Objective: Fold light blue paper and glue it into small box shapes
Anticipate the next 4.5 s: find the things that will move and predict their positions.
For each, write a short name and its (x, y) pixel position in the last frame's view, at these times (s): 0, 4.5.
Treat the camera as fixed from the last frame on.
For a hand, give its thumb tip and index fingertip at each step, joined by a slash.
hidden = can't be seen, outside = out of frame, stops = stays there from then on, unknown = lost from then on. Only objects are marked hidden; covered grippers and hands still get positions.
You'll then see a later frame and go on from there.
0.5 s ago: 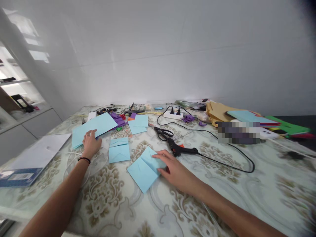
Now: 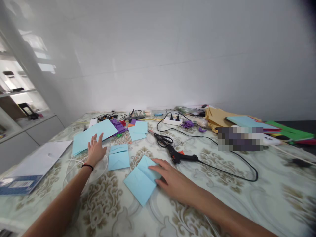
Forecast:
small light blue paper square: (138, 131) (146, 121)
stack of light blue paper sheets: (94, 137) (99, 133)
left hand: (104, 146)/(102, 134) (117, 125)/(114, 123)
right hand: (158, 180)/(148, 169) (150, 120)/(150, 116)

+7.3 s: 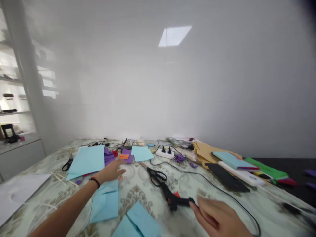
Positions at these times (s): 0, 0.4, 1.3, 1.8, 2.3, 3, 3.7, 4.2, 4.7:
black hot glue gun: (174, 199) (173, 200) (206, 197) hidden hidden (192, 197) stops
small light blue paper square: (142, 153) (142, 153) (142, 153) (142, 153) (142, 149) (143, 133) (130, 142) (141, 151) (133, 144)
left hand: (123, 171)/(127, 164) outside/(146, 230) outside/(143, 235) outside outside (120, 141)/(118, 128) (126, 141)/(127, 133) (129, 147)/(132, 137) (125, 143)/(127, 139)
right hand: (189, 202)/(205, 220) (182, 208)/(174, 194) (215, 199)/(208, 195) (153, 161)/(153, 157) unknown

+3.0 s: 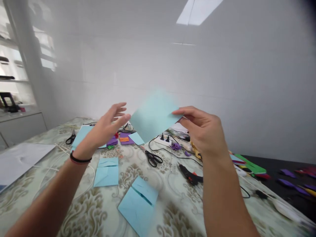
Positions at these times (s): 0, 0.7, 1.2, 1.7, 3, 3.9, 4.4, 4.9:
small light blue paper square: (154, 116) (144, 122) (155, 130) (148, 124) (139, 139) (146, 138) hidden hidden
large light blue paper sheet: (85, 135) (85, 135) (85, 135) (85, 135) (85, 135) (113, 115) (142, 138) (152, 133)
left hand: (132, 120)/(129, 108) (140, 120)/(139, 113) (144, 125)/(146, 117) (139, 122)/(140, 118) (52, 161)/(50, 159) (109, 113)/(108, 113) (123, 117)/(120, 116) (127, 116)/(119, 99)
right hand: (177, 120)/(171, 116) (163, 136)/(155, 128) (165, 140)/(161, 138) (163, 135)/(157, 136) (139, 141)/(139, 140) (155, 133)/(156, 120) (157, 137)/(158, 116) (170, 128)/(168, 126)

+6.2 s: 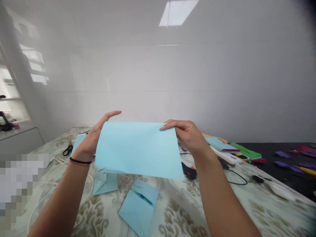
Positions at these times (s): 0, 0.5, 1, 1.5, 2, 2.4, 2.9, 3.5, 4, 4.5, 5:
large light blue paper sheet: (138, 146) (149, 134) (137, 135) (131, 163) (146, 148) (151, 144) (148, 144) (150, 146) (150, 143) (151, 144) (151, 153)
left hand: (118, 126)/(121, 113) (126, 134)/(127, 123) (116, 124)/(112, 114) (128, 127)/(120, 114) (132, 134)/(132, 123) (136, 137)/(125, 146) (131, 128)/(121, 144) (134, 131)/(130, 137) (135, 132)/(132, 139) (136, 133)/(134, 140) (132, 131)/(134, 122)
right hand: (168, 128)/(162, 130) (174, 119)/(168, 117) (174, 121)/(168, 123) (154, 146)/(145, 115) (150, 137)/(152, 136) (155, 128)/(157, 127) (150, 131)/(156, 124) (150, 129)/(161, 119) (147, 131)/(164, 116) (146, 132)/(165, 115) (151, 129)/(162, 121)

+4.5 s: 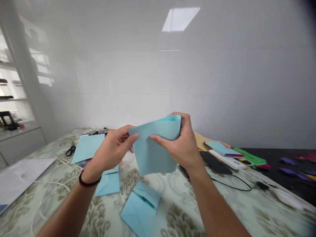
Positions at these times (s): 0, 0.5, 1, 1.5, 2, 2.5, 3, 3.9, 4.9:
large light blue paper sheet: (155, 146) (155, 155) (155, 157) (156, 158) (156, 158) (156, 158) (155, 161) (152, 164) (150, 174)
left hand: (140, 135)/(137, 142) (136, 133)/(138, 124) (134, 134)/(139, 126) (132, 133)/(138, 127) (131, 134)/(139, 128) (132, 135)/(139, 128) (129, 132)/(137, 128) (126, 133)/(134, 127) (124, 132)/(131, 127)
right hand: (149, 135)/(168, 118) (155, 132)/(165, 124) (156, 133)/(165, 124) (155, 135)/(165, 124) (155, 135)/(166, 124) (155, 136)/(165, 123) (163, 127)/(168, 129) (171, 121)/(180, 137) (175, 120)/(173, 134)

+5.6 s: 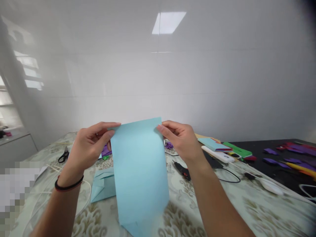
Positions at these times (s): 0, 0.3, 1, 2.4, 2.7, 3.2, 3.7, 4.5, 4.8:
large light blue paper sheet: (140, 171) (142, 168) (145, 161) (143, 168) (143, 168) (143, 169) (143, 170) (144, 180) (145, 179)
left hand: (114, 132)/(120, 126) (116, 132)/(122, 123) (123, 135)/(116, 148) (122, 134)/(113, 150) (122, 134)/(113, 150) (122, 134)/(113, 151) (122, 134)/(115, 149) (131, 144)/(138, 136) (126, 142)/(135, 134)
right hand: (156, 125)/(156, 133) (156, 125)/(157, 134) (159, 124)/(160, 131) (155, 126)/(158, 135) (155, 127)/(159, 136) (156, 127)/(160, 137) (155, 128)/(162, 138) (145, 137)/(159, 145) (149, 132)/(162, 142)

